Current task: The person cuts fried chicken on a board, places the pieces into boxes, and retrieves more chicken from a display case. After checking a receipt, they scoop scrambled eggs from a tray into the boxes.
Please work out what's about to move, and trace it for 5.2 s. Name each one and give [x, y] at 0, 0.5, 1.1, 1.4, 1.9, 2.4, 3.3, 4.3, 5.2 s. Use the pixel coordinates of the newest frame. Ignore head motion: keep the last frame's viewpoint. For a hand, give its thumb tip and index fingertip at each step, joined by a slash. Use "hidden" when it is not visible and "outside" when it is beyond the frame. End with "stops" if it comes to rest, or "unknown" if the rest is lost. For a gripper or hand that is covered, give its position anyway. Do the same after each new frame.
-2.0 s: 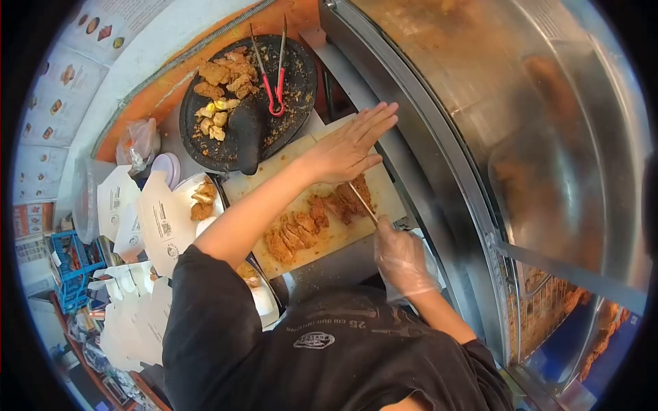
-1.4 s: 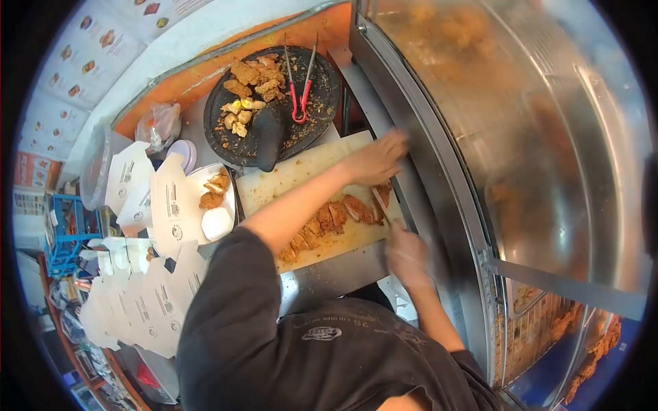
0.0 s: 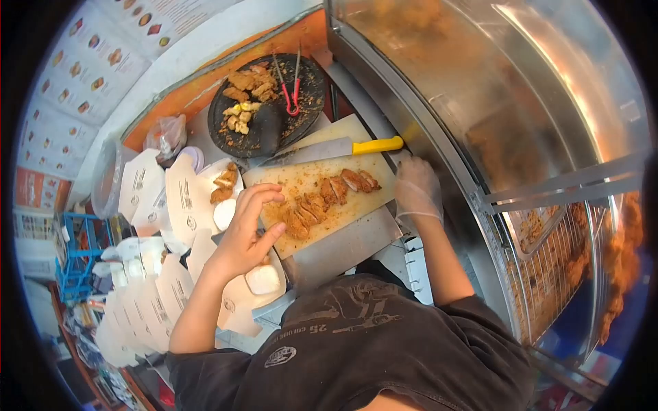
sliced fried chicken fillet: [353, 183] [339, 196] [390, 200] [155, 299] [148, 281] hidden hidden hidden hidden
left hand: [282, 225]/[279, 198] [265, 279]/[258, 262] outside outside [146, 381]/[144, 380] [116, 339]/[113, 335] [122, 291]/[118, 290] [121, 353]/[115, 346] outside
right hand: [404, 171]/[402, 158] [338, 196]/[356, 171] [361, 212]/[361, 200] [134, 358]/[128, 334] [123, 307]/[117, 302] [247, 270]/[259, 265] [250, 258]/[255, 243] [101, 317]/[96, 307] outside/[261, 410]

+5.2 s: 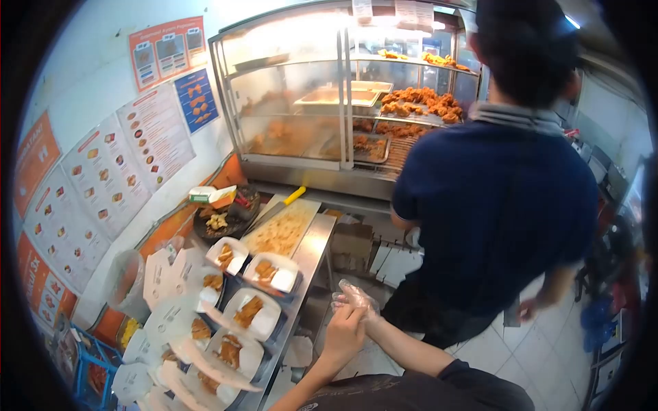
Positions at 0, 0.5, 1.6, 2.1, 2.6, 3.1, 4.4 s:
golden fried chicken fillet: [436, 60] [436, 60] [430, 54] [435, 55] [401, 46] [317, 198] [289, 237]
darker fried chicken fillet: [452, 64] [452, 64] [436, 54] [415, 47] [384, 40] [308, 171] [292, 190]
left hand: [364, 320]/[364, 310] [381, 189]/[378, 184] [368, 177]/[363, 178] [365, 178]/[360, 181] [366, 206]/[360, 209] [354, 230]/[348, 232] [265, 201]/[258, 199]
right hand: [340, 283]/[338, 289] [394, 161]/[386, 160] [427, 50]/[427, 48] [420, 48]/[419, 44] [385, 47]/[385, 36] [313, 171]/[311, 171] [289, 185]/[290, 185]

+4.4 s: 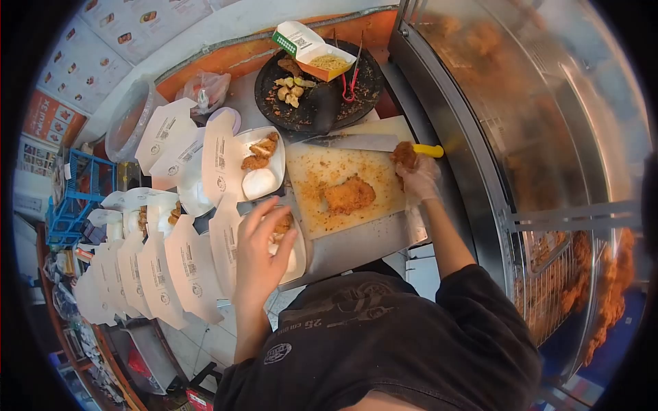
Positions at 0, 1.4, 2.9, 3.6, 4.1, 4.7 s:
yellow-handled knife: [375, 143] [375, 143] [339, 198] [356, 193] [374, 189] [401, 183]
darker fried chicken fillet: [405, 156] [388, 178] [397, 178] stops
left hand: [290, 231]/[283, 210] [435, 215]/[434, 185] [351, 174]/[364, 156] [368, 158]/[371, 147] [395, 145]/[399, 133] [441, 129]/[445, 113]
right hand: [401, 162]/[407, 157] [406, 188]/[406, 162] [342, 238]/[342, 232] [355, 217]/[361, 210] [383, 211]/[387, 205] [429, 197]/[432, 189]

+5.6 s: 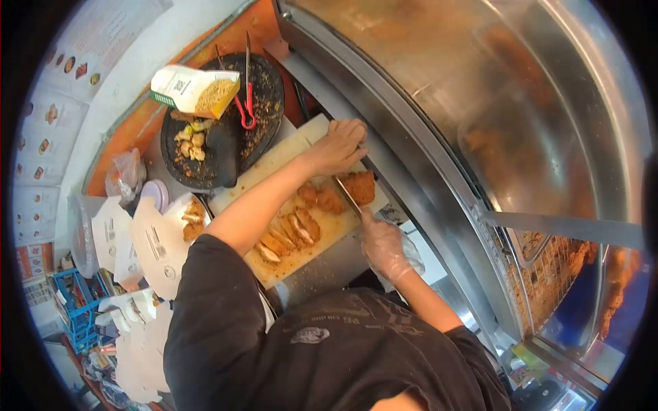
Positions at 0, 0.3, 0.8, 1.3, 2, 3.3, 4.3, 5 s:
yellow-handled knife: [347, 194] [371, 181] [380, 181] [349, 201] [320, 223] [287, 206] stops
darker fried chicken fillet: [342, 192] [342, 192] [342, 192] [342, 192] [342, 192] [311, 222] [341, 244] [148, 370]
left hand: [361, 149]/[360, 135] [388, 138]/[386, 121] [385, 123]/[373, 96] [369, 159]/[368, 126] [322, 187]/[319, 156] outside/[207, 393] outside outside
right hand: [368, 222]/[370, 218] [397, 226]/[394, 211] [403, 218]/[404, 212] [377, 242]/[378, 235] [335, 264]/[342, 258] [317, 277]/[293, 225] [321, 297]/[318, 291] [144, 387]/[135, 378]

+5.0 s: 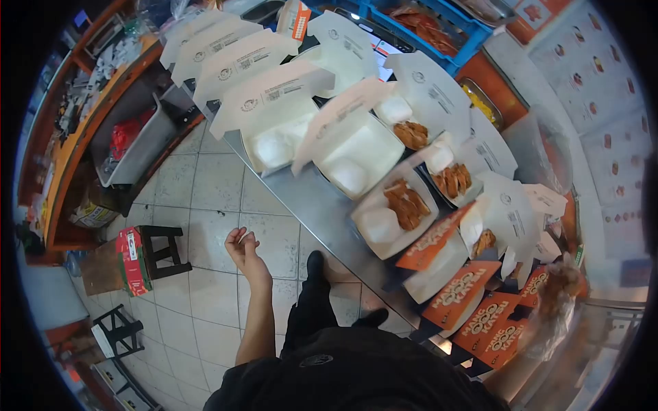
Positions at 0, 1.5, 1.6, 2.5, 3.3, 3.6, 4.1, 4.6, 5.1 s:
golden fried chicken fillet: hidden [527, 344] [523, 346] [256, 77] hidden hidden hidden hidden hidden
darker fried chicken fillet: [556, 291] hidden hidden [311, 86] hidden hidden hidden hidden hidden
left hand: [250, 235]/[238, 228] [430, 212]/[435, 200] [396, 203]/[400, 192] [245, 132]/[238, 115] outside/[530, 410] [552, 386]/[550, 386] [563, 389]/[560, 389] [558, 397]/[554, 398] [570, 379]/[567, 378]
right hand: [559, 286]/[569, 271] [529, 341]/[530, 339] [526, 343]/[527, 342] [317, 58]/[316, 47] unknown

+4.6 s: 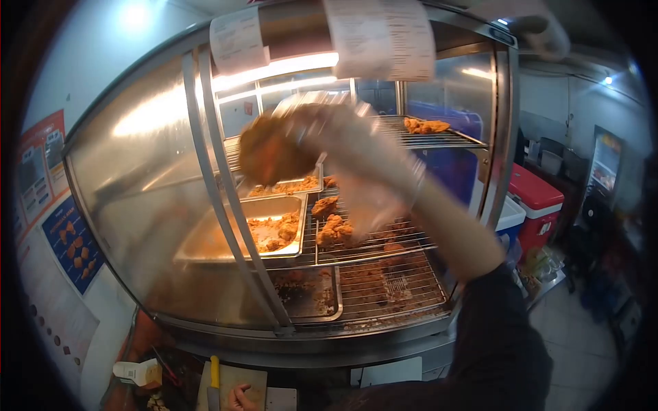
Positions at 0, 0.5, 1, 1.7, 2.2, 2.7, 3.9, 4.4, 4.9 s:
yellow-handled knife: [214, 388] [214, 388] [214, 388] [214, 388] [214, 388] [214, 388] outside outside outside
round fried chicken fillet: [273, 150] outside outside stops
small dark fried chicken fillet: [426, 126] hidden hidden [422, 130] [417, 117] outside outside stops
left hand: [237, 388]/[246, 384] outside unknown
right hand: [294, 144]/[284, 134] outside outside/[224, 409] [408, 129]/[420, 124] [381, 150]/[372, 128] outside/[241, 410] [215, 402]/[204, 398] outside outside

